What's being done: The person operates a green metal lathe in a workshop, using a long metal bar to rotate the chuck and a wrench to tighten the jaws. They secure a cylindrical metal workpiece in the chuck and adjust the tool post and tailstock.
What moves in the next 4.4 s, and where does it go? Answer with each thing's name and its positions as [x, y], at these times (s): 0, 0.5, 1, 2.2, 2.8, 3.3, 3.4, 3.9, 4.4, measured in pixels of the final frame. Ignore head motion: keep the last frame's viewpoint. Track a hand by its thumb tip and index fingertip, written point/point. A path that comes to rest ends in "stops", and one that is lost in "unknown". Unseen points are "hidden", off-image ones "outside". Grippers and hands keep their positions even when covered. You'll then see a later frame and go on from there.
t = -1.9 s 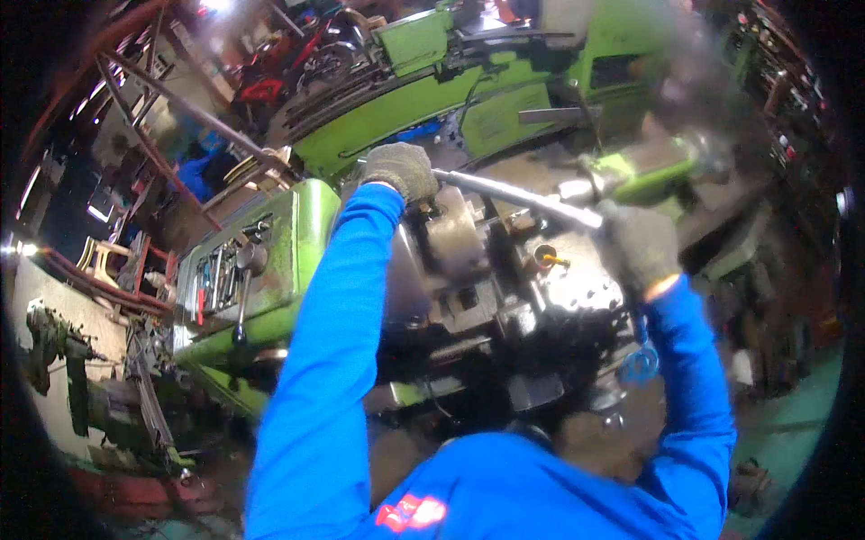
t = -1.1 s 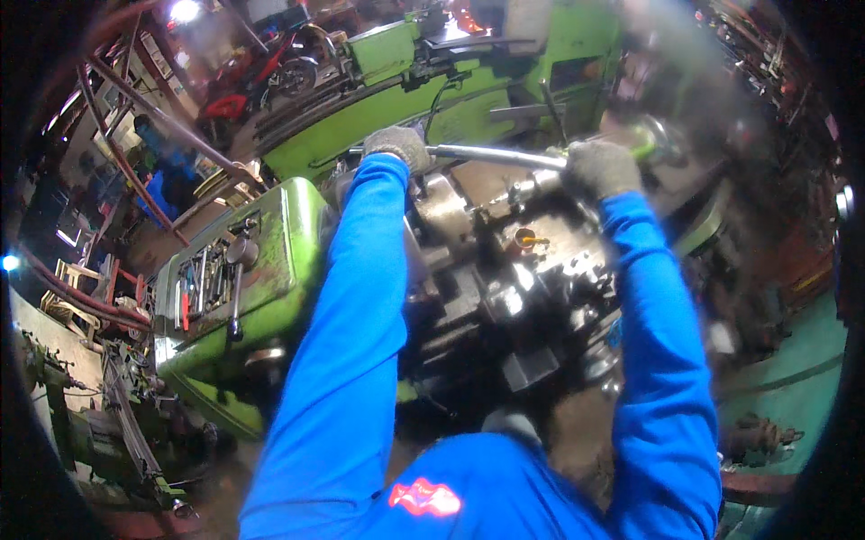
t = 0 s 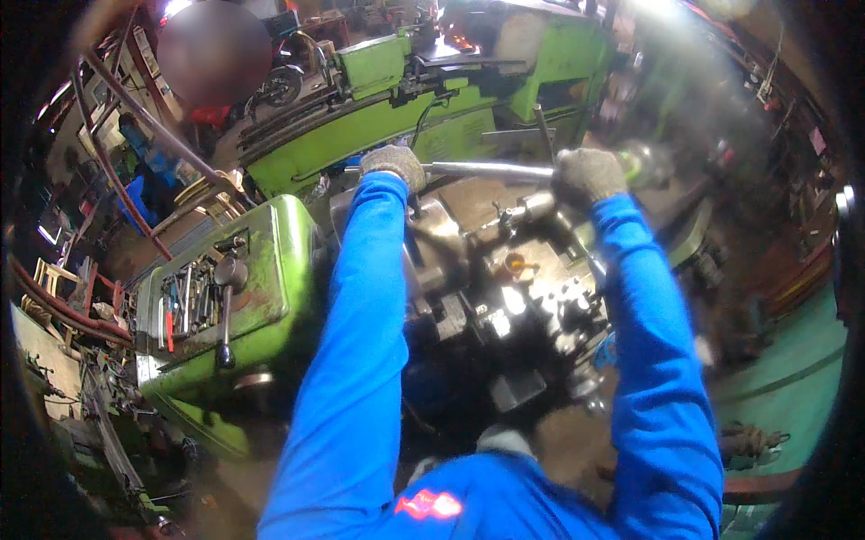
chuck wrench with long metal bar handle: [484, 170] [485, 167] [483, 168] [474, 159] [413, 148] [382, 136] [371, 141] [311, 220] [315, 260]
left hand: [422, 173]/[404, 157] [421, 171]/[413, 166] [437, 174]/[411, 170] [443, 172]/[414, 178] [413, 174]/[386, 189] [410, 174]/[394, 147] [429, 174]/[419, 160] [423, 175]/[396, 171] [415, 189]/[393, 191]
right hand: [566, 174]/[570, 171] [568, 166]/[575, 167] [571, 178]/[577, 176] [545, 126]/[542, 125] [546, 178]/[536, 138] [602, 254]/[596, 247] stops

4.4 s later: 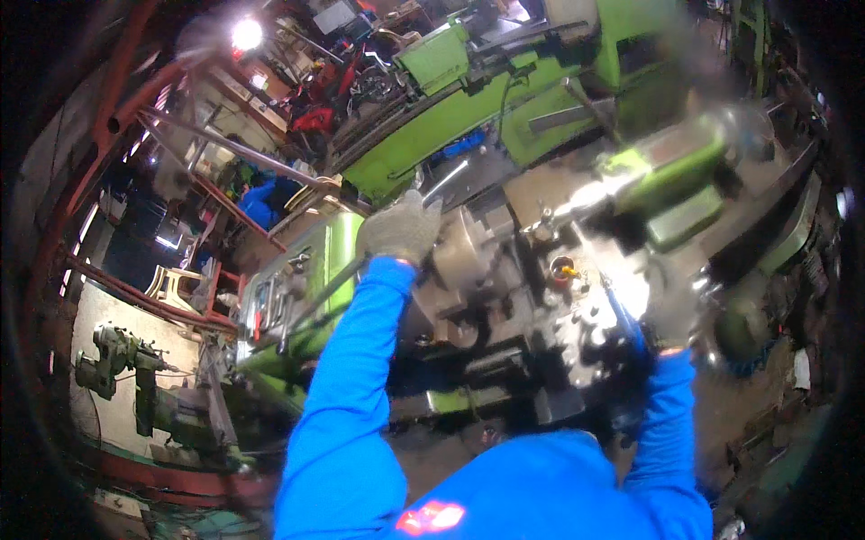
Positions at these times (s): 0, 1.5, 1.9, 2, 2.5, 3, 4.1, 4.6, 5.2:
chuck wrench with long metal bar handle: [341, 279] [344, 271] [342, 272] [345, 271] [351, 284] [343, 301] [472, 294] [503, 189] [480, 160]
small cylindrical metal workpiece: hidden hidden hidden hidden hidden hidden hidden [508, 258] [518, 295]
left hand: [431, 205]/[414, 208] [442, 214]/[424, 213] [440, 211]/[424, 211] [442, 206]/[423, 206] [430, 190]/[408, 194] [431, 187]/[417, 194] [425, 200]/[421, 195] [416, 199]/[407, 216] [407, 183]/[400, 205]
right hand: [656, 267]/[653, 258] [520, 236]/[517, 240] [511, 241]/[511, 238] [510, 240]/[512, 236] [510, 233]/[509, 236] [512, 230]/[510, 235] [513, 236]/[511, 235] [535, 236]/[530, 239] [510, 292]/[520, 286]

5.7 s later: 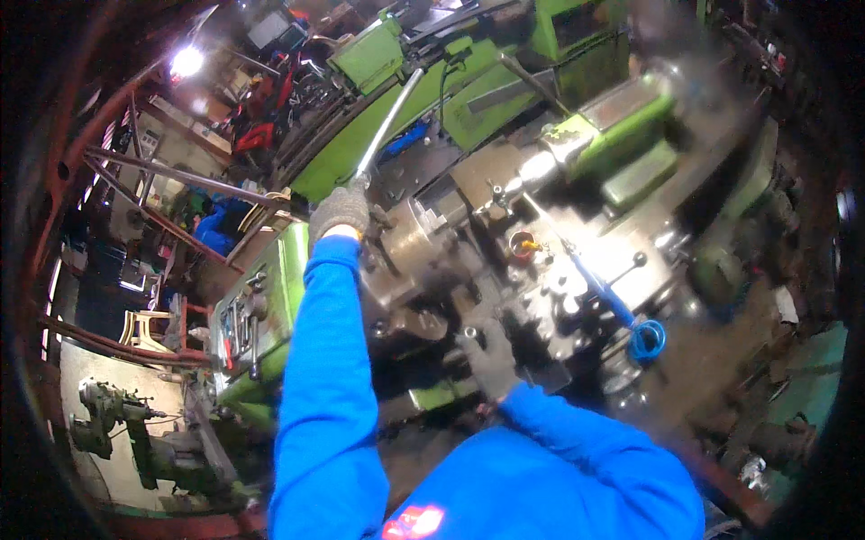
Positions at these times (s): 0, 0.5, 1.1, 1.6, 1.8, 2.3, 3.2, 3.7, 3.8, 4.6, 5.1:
chuck wrench with long metal bar handle: [378, 138] [382, 131] [370, 305] [373, 142] [361, 148] [397, 147] [341, 233] [309, 259] [322, 306] [366, 149] [324, 191]
left hand: [360, 181]/[344, 193] [360, 194]/[337, 211] [362, 202]/[356, 193] [358, 198]/[334, 200] [371, 189]/[367, 197] [350, 206]/[343, 200] [382, 212]/[399, 180] [361, 189]/[380, 153] [346, 196]/[353, 167] [373, 195]/[362, 183] [392, 182]/[375, 158]
right hand: [460, 341]/[467, 325] [662, 250]/[674, 227] [617, 243]/[618, 228] [618, 246]/[617, 235] [619, 248]/[618, 238] [616, 251]/[614, 243] [624, 258]/[621, 255] [609, 256]/[625, 238] [604, 258]/[622, 238] [592, 278]/[622, 247] [613, 251]/[619, 240]

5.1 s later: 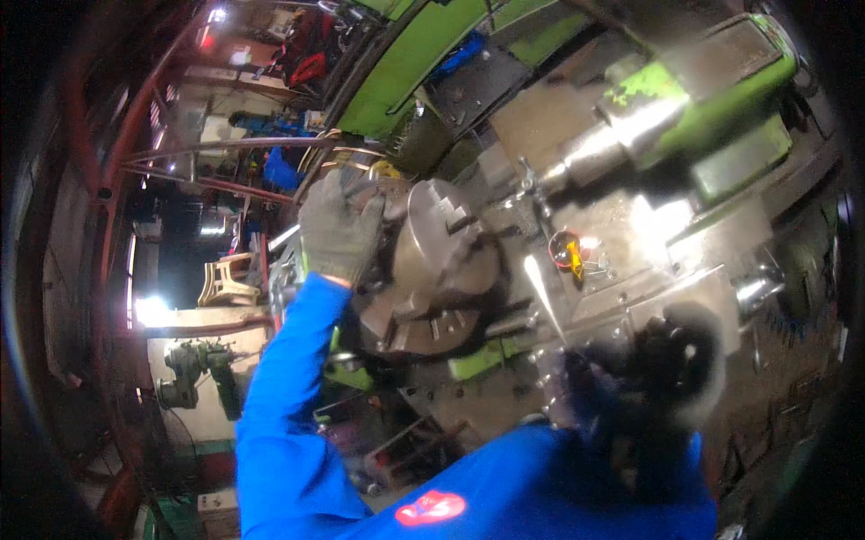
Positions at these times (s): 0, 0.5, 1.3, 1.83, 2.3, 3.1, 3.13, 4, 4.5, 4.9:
chuck wrench with long metal bar handle: [288, 236] [287, 265] [317, 265] [332, 255] [324, 264] [315, 300] [315, 303] [309, 314] stops
small cylindrical metal workpiece: hidden hidden hidden [554, 360] [498, 398] [474, 440] [475, 440] [467, 448] stops
left hand: [372, 196]/[343, 171] [376, 184]/[337, 170] [380, 174]/[347, 158] [400, 187]/[352, 157] [399, 207]/[355, 178] [388, 229]/[356, 206] [387, 230]/[356, 208] [374, 240]/[352, 224] stops
right hand: [651, 338]/[670, 313] [655, 330]/[676, 315] outside/[554, 499] [546, 359]/[554, 345] [486, 402]/[507, 375] [463, 456]/[463, 406] [463, 456]/[463, 407] [460, 457]/[449, 420] [457, 455]/[442, 423] [458, 453]/[442, 427]

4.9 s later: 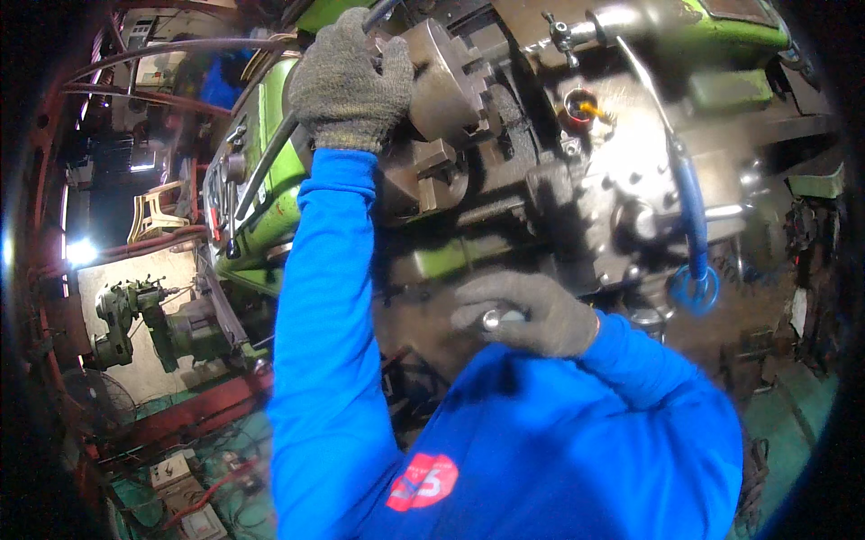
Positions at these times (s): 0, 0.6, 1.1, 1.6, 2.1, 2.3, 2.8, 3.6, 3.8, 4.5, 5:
small cylindrical metal workpiece: [492, 320] hidden hidden [489, 258] [468, 318] [468, 320] [461, 325] [454, 316] [455, 315] [468, 327] [458, 328]
right hand: [486, 331]/[461, 296] [520, 232]/[505, 196] [534, 223]/[524, 196] [490, 266]/[474, 228] [461, 332]/[440, 281] [463, 333]/[442, 287] [457, 332]/[442, 294] [456, 332]/[442, 292] [456, 331]/[442, 291] [465, 349]/[435, 309] [458, 331]/[437, 308]

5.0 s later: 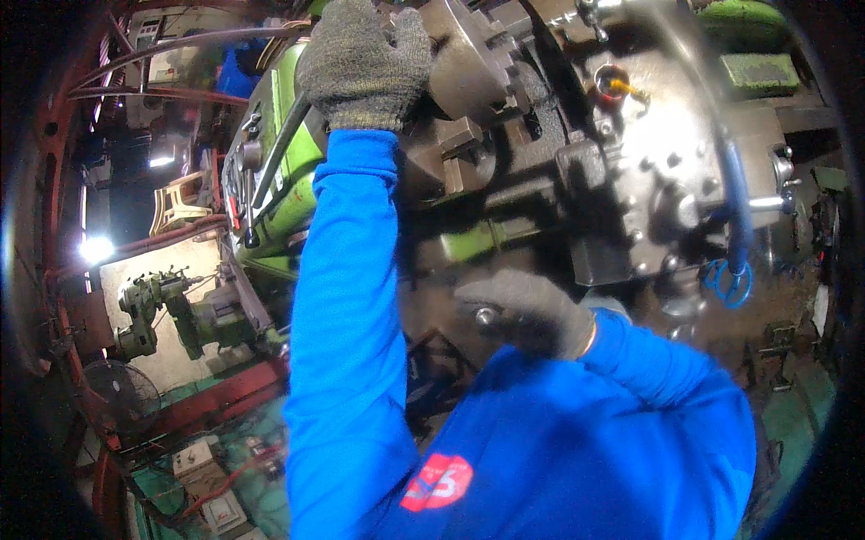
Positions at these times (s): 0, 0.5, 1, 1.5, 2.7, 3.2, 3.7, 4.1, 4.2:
small cylindrical metal workpiece: [487, 317] [490, 317] [489, 313] hidden [520, 231] [515, 253] [515, 260] [518, 260] [512, 272]
right hand: [486, 320]/[464, 296] [494, 330]/[464, 302] [492, 318]/[466, 294] [501, 308]/[480, 281] [541, 220]/[534, 203] [533, 233]/[510, 232] [538, 234]/[511, 219] [507, 283]/[495, 239] [505, 296]/[490, 259]

